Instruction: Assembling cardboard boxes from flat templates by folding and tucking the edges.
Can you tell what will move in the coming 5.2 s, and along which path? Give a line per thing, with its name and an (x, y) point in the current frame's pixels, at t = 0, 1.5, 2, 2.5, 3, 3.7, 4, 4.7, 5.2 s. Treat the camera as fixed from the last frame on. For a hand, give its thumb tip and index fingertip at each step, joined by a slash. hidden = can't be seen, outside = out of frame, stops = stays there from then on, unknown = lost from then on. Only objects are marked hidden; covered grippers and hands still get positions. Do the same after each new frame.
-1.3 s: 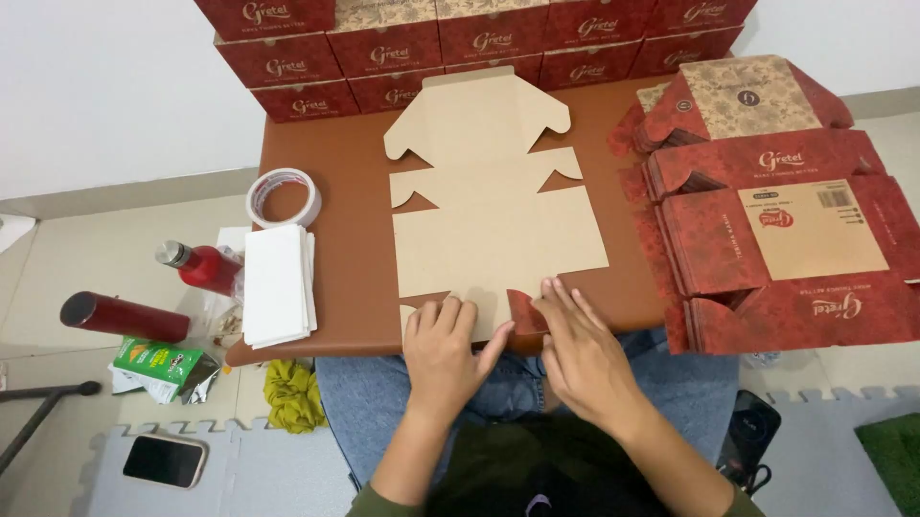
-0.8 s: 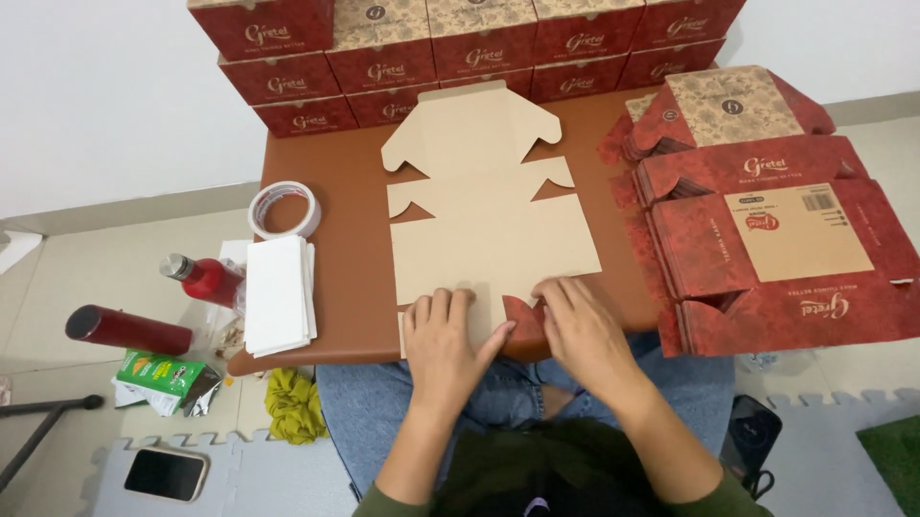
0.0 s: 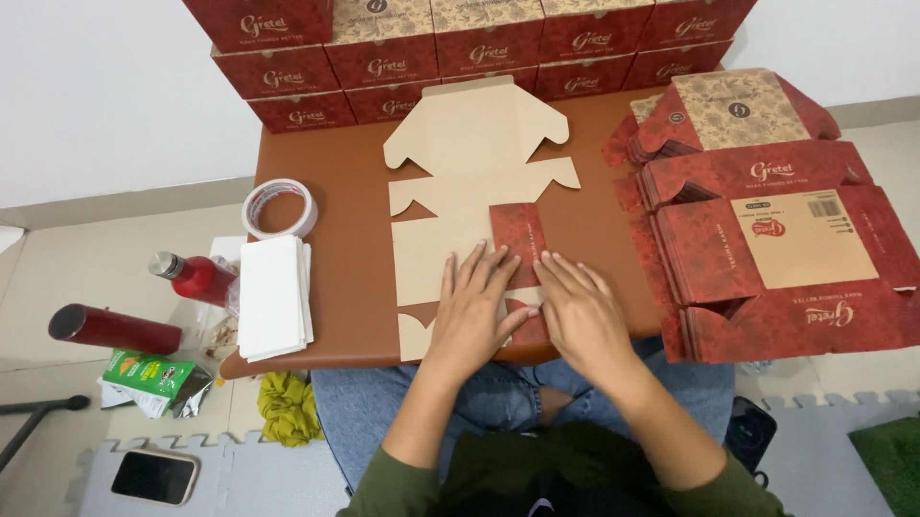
red and tan cardboard box: (474, 227) (475, 227) (473, 228) (474, 235) (474, 238) (476, 244) stops
left hand: (536, 315)/(518, 260) (535, 318)/(511, 267) (537, 316)/(515, 266) (544, 345)/(540, 286) (544, 350)/(550, 303) (543, 361)/(551, 316) (542, 361)/(548, 317) (533, 365)/(528, 307) (408, 359)/(375, 314)
right hand: (549, 299)/(534, 264) (526, 235)/(523, 203) (527, 208)/(516, 178) (515, 202)/(509, 176) (506, 200)/(509, 183) (488, 171)/(502, 141) (486, 155)/(507, 126) (530, 290)/(531, 240) (542, 318)/(541, 267)

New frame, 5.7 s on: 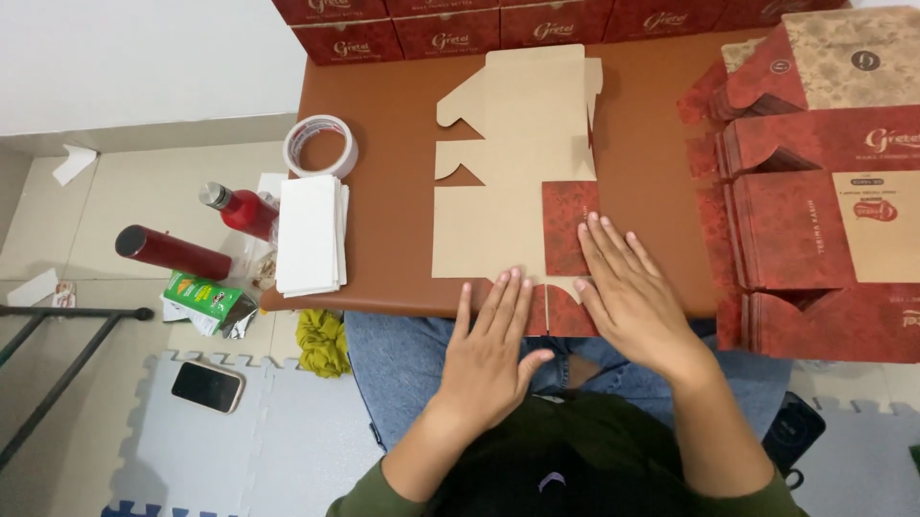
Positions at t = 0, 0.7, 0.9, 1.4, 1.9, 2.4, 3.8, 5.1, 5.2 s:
red and tan cardboard box: (523, 194) (531, 197) (526, 192) (535, 198) (538, 183) (537, 182) (540, 183) (541, 216) (539, 217)
left hand: (554, 352)/(525, 280) (516, 251)/(503, 209) (476, 293)/(442, 279) (536, 311)/(494, 246) (528, 267)/(513, 214) (517, 204)/(501, 158) (516, 145)/(494, 89) (422, 219)/(412, 201) (414, 236)/(402, 215)
right hand: (580, 284)/(586, 226) (543, 334)/(530, 266) (547, 331)/(525, 268) (526, 349)/(538, 261) (516, 323)/(526, 249) (513, 322)/(526, 246) (515, 323)/(527, 247) (686, 257)/(706, 183) (702, 267)/(727, 205)

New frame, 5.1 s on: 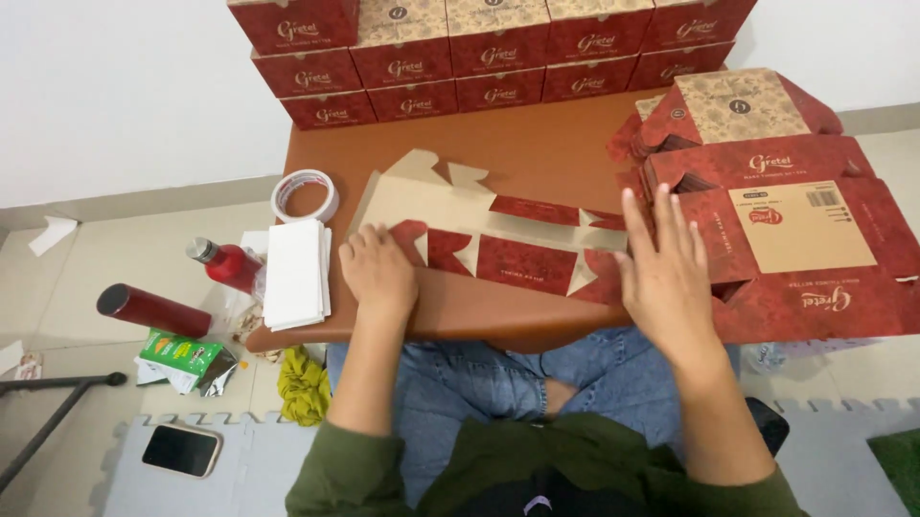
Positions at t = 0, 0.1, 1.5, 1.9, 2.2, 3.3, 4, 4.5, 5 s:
red and tan cardboard box: (496, 234) (493, 234) (483, 231) (476, 231) (477, 234) (496, 214) (501, 210) (507, 211) (498, 207)
left hand: (391, 246)/(381, 231) (383, 260)/(372, 243) (515, 265)/(517, 260) (535, 277)/(533, 273) (522, 286)/(530, 292) (458, 300)/(448, 303) (477, 279)/(472, 283) stops
right hand: (620, 258)/(624, 193) (633, 264)/(645, 211) (578, 272)/(569, 275) (583, 267)/(552, 268) (615, 252)/(588, 243) (506, 256)/(503, 255) (508, 265)/(499, 270) (587, 243)/(576, 238) (535, 245)/(527, 251)

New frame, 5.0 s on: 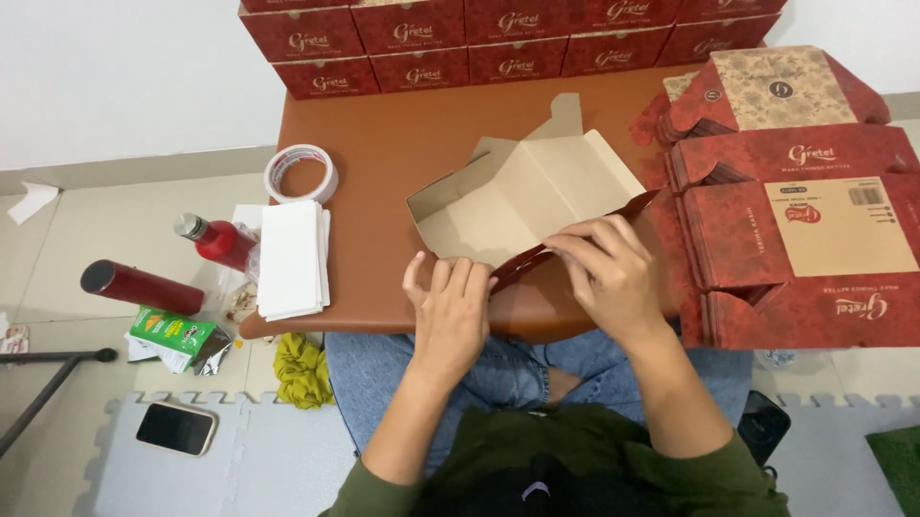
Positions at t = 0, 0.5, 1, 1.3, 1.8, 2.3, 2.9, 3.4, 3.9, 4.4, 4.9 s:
red and tan cardboard box: (520, 198) (517, 199) (518, 199) (517, 201) (511, 202) (508, 203) (555, 220) (555, 227) (558, 225) (561, 227) (557, 218)
left hand: (494, 272)/(488, 272) (494, 274)/(489, 278) (496, 275)/(488, 277) (496, 277)/(489, 280) (510, 283)/(506, 283) (518, 298)/(510, 281) (496, 321)/(519, 286) (500, 277)/(514, 250) (518, 256)/(511, 252) (523, 261)/(523, 256) (499, 256)/(517, 229)
right hand: (558, 240)/(549, 246) (555, 245)/(540, 250) (557, 250)/(551, 251) (544, 248)/(528, 255) (547, 255)/(533, 263) (548, 260)/(530, 272) (534, 346)/(536, 293) (580, 305)/(566, 283) (576, 300)/(566, 282) (575, 300)/(564, 283) (516, 329)/(514, 261)

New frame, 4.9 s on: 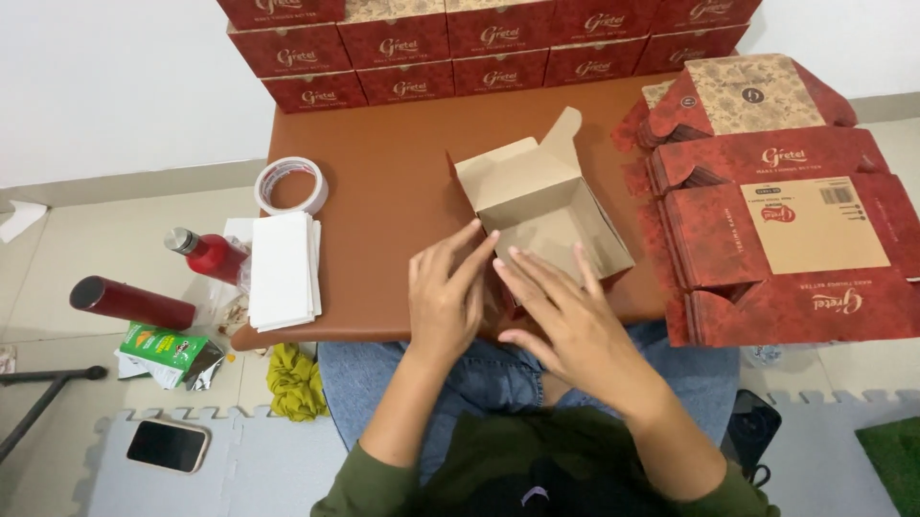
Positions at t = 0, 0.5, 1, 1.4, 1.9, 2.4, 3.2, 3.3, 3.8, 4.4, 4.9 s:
red and tan cardboard box: (539, 223) (530, 225) (531, 218) (528, 221) (528, 221) (528, 221) (528, 221) (528, 221) (514, 217) (510, 250) (508, 258)
white paper sheet: (282, 270) (282, 270) (266, 266) (289, 239) (515, 243) (526, 248) (524, 241) (524, 245) (505, 277) stops
left hand: (482, 261)/(498, 234) (369, 285)/(362, 281) (287, 312)/(283, 305) (275, 291)/(274, 281) (447, 227)/(444, 194) (489, 223)/(497, 222) (489, 220)/(492, 226) (495, 213)/(499, 215) (450, 157)/(416, 129) (431, 245)/(432, 197) (439, 265)/(447, 217)
right hand: (500, 331)/(496, 264) (538, 297)/(522, 294) (540, 302)/(518, 284) (510, 309)/(504, 262) (579, 230)/(587, 198) (555, 221)/(562, 240) (555, 228)/(555, 229) (547, 217)/(550, 219) (589, 153)/(594, 109) (598, 233)/(584, 202) (572, 263)/(561, 219)

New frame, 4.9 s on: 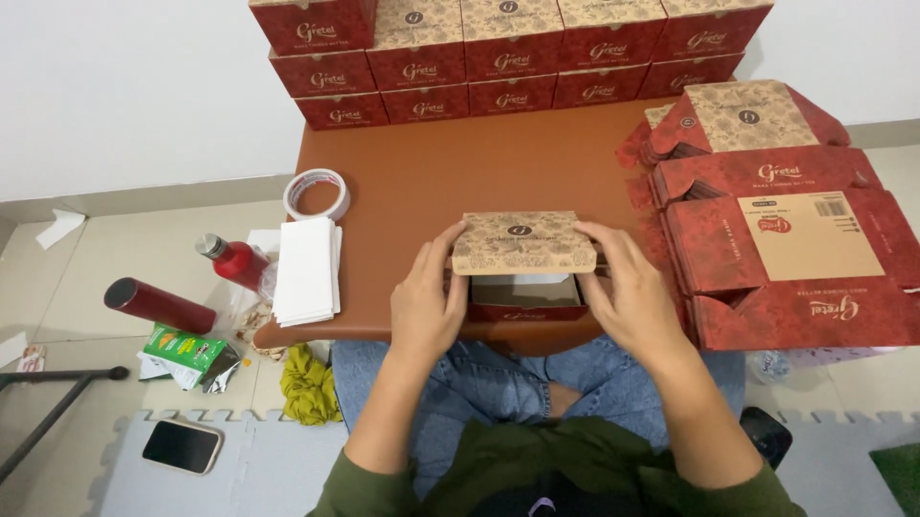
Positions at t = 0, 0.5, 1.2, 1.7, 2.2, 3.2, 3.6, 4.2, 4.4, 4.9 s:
red and tan cardboard box: (523, 263) (529, 264) (528, 264) (527, 264) (523, 275) outside outside (412, 4) stops
left hand: (458, 267)/(467, 223) (459, 314)/(472, 273) (479, 309)/(479, 307) (485, 318)/(482, 302) (483, 337)/(459, 303) (243, 18)/(254, 13) (258, 24)/(263, 8) (404, 100)/(377, 62) (501, 250)/(494, 216) (522, 256)/(512, 229)
right hand: (584, 270)/(574, 227) (599, 288)/(579, 259) (594, 299)/(588, 297) (575, 311)/(578, 297) (560, 333)/(568, 310) (458, 38)/outside (452, 31)/outside (478, 151)/(483, 96) (514, 258)/(518, 211) (527, 259)/(522, 223)

